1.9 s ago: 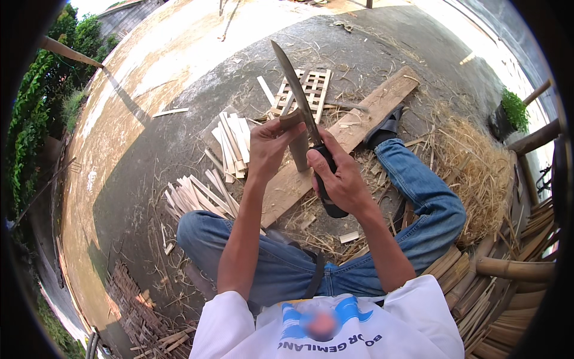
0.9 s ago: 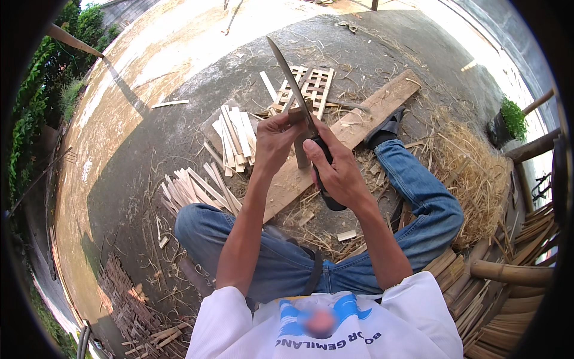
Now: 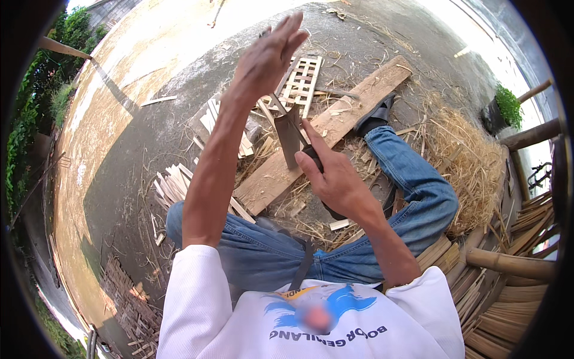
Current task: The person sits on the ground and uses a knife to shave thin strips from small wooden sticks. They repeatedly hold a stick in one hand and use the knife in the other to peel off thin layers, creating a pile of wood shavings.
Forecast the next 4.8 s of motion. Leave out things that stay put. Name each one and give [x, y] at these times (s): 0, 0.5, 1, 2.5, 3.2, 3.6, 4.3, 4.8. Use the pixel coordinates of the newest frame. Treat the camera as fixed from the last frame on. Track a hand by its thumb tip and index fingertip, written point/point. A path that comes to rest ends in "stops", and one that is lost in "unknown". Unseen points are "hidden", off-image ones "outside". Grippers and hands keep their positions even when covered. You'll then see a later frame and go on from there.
black-handled knife: [303, 142] [307, 135] [315, 128] [289, 176] [288, 174] [292, 176] [289, 178] [291, 173]
flat bamboo stick: [289, 137] [294, 132] [305, 132] [251, 137] [245, 134] [244, 134] [240, 135] [236, 130]
left hand: [308, 29]/[306, 19] [303, 95]/[296, 94] [317, 91]/[311, 89] [213, 113]/[213, 110] [203, 115]/[203, 111] [213, 119]/[207, 111] [208, 120]/[206, 118] [257, 135]/[252, 130]
right hand: [300, 155]/[308, 122] [303, 151]/[312, 147] [312, 144]/[322, 139] [290, 188]/[294, 200] [286, 184]/[291, 197] [292, 185]/[293, 201] [288, 185]/[291, 200] [283, 185]/[290, 189]

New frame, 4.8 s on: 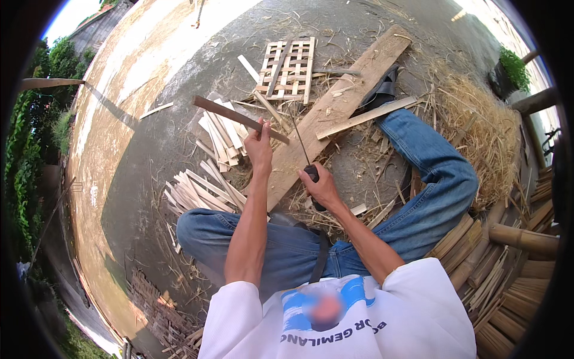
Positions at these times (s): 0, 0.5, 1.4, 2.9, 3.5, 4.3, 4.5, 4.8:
black-handled knife: [307, 160] [311, 131] [377, 95] [281, 150] [282, 158] [309, 163] [276, 158] [293, 159]
flat bamboo stick: [244, 120] [302, 131] [332, 166] [264, 120] [257, 126] stops
left hand: [267, 123]/[262, 119] [308, 139]/[307, 143] [338, 187]/[326, 162] [250, 112]/[239, 100] [241, 123]/[235, 113] [237, 120]/[235, 111] stops
right hand: [300, 173]/[307, 177] [335, 147]/[342, 143] [369, 110]/[372, 118] [283, 170]/[291, 161] [284, 172]/[295, 180] [303, 174]/[308, 187] [281, 169]/[291, 177] [287, 173]/[297, 178]

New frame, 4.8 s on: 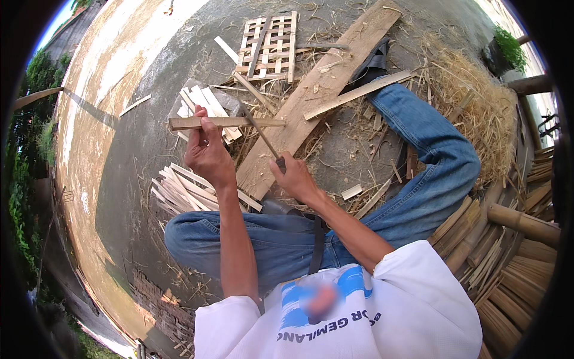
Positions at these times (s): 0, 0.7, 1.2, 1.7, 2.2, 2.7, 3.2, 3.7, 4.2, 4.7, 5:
black-handled knife: [273, 150] [293, 149] [308, 91] [307, 95] [300, 140] [351, 84] [326, 89] [362, 54] [353, 92] [297, 116] [292, 128]
flat bamboo stick: [228, 122] [231, 114] [278, 98] [293, 138] [291, 145] [310, 171] [298, 176] [314, 141] [241, 131] [204, 120] [217, 121]
left hand: [201, 121]/[200, 111] [219, 108]/[210, 100] [286, 100]/[287, 99] [303, 156]/[306, 148] [295, 161]/[297, 158] [308, 198]/[310, 187] [300, 203]/[304, 188] [307, 170]/[320, 166] [252, 134]/[256, 128] [213, 120]/[214, 115] [166, 124]/[163, 121]
right hand: [268, 166]/[279, 169] [289, 159]/[299, 164] [319, 112]/[329, 113] [331, 98]/[339, 96] [314, 145]/[320, 140] [347, 100]/[352, 101] [337, 110]/[343, 109] [340, 68]/[340, 70] [336, 112]/[342, 118] [283, 128]/[290, 129] [280, 138]/[293, 137]

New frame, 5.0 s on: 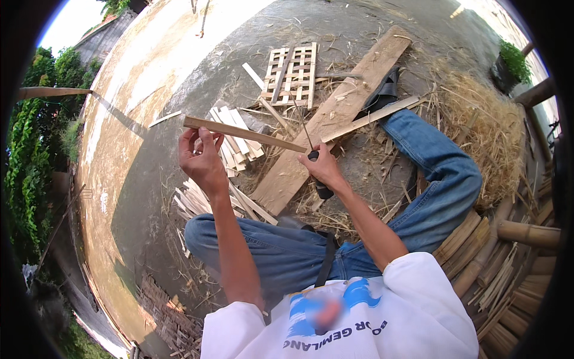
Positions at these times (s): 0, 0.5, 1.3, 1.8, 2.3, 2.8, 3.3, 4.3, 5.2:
black-handled knife: [311, 147] [298, 165] [264, 164] [281, 162] [315, 161] [260, 159] [314, 166] [327, 165] [307, 167]
flat bamboo stick: [246, 134] [255, 133] [248, 136] [247, 141] [249, 137] [255, 133] [255, 128] [271, 117] [252, 122]
left hand: [202, 129]/[200, 127] [216, 136]/[211, 132] [210, 141]/[211, 144] [207, 142]/[208, 145] [207, 141]/[207, 144] [217, 137]/[217, 132] [215, 129]/[216, 119] [243, 97]/[247, 103] [214, 109]/[223, 112]
right hand: [300, 155]/[312, 156] [294, 179]/[301, 183] [264, 175]/[275, 177] [280, 174]/[292, 178] [309, 170]/[315, 181] [271, 175]/[285, 181] [309, 173]/[316, 184] [320, 168]/[325, 180] [303, 173]/[309, 185]

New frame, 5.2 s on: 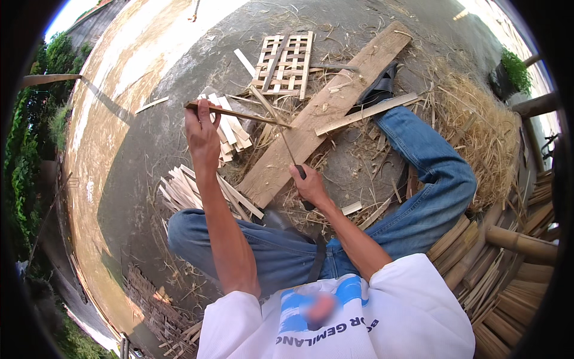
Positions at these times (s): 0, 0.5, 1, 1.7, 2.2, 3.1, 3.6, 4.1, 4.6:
black-handled knife: [294, 162] [307, 163] [325, 144] [342, 155] [336, 151] [313, 120] stops
flat bamboo stick: [239, 115] [240, 110] [258, 107] [255, 111] [263, 109] [301, 109] stops
left hand: [199, 101]/[209, 103] [214, 94]/[218, 93] [239, 95]/[233, 81] [232, 91]/[234, 85] [255, 94]/[251, 84] [307, 116]/[307, 99] stops
right hand: [290, 167]/[296, 179] [304, 167]/[309, 179] [320, 147]/[319, 143] [338, 155]/[335, 155] [331, 154]/[331, 153] [320, 135]/[304, 117] [318, 134]/[303, 114] [318, 133]/[303, 118] [313, 136]/[308, 107]

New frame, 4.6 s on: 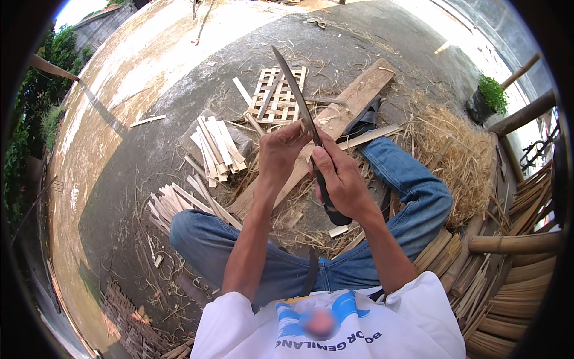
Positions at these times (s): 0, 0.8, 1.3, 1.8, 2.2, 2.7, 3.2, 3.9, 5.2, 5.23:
black-handled knife: [316, 137] [330, 131] [332, 125] [351, 124] [329, 122] [304, 107] [303, 114] [293, 145] [304, 176] [303, 177]
flat bamboo stick: [304, 129] [307, 130] [302, 125] [309, 130] [311, 121] [296, 120] [295, 120] [289, 121] [284, 130] [284, 131]
left hand: [307, 136]/[307, 124] [311, 141]/[302, 124] [308, 138]/[299, 124] [290, 161]/[282, 166] [279, 117]/[285, 137] [310, 86]/[292, 77] [308, 88]/[294, 81] [290, 90]/[281, 83] [282, 112]/[274, 101] [280, 112]/[272, 101]
right hand: [318, 150]/[311, 128] [334, 137]/[324, 121] [334, 132]/[322, 115] [354, 126]/[339, 119] [316, 127]/[316, 115] [302, 128]/[308, 122] [293, 135]/[294, 131] [289, 163]/[291, 160] [301, 191]/[303, 189] [300, 191]/[302, 190]

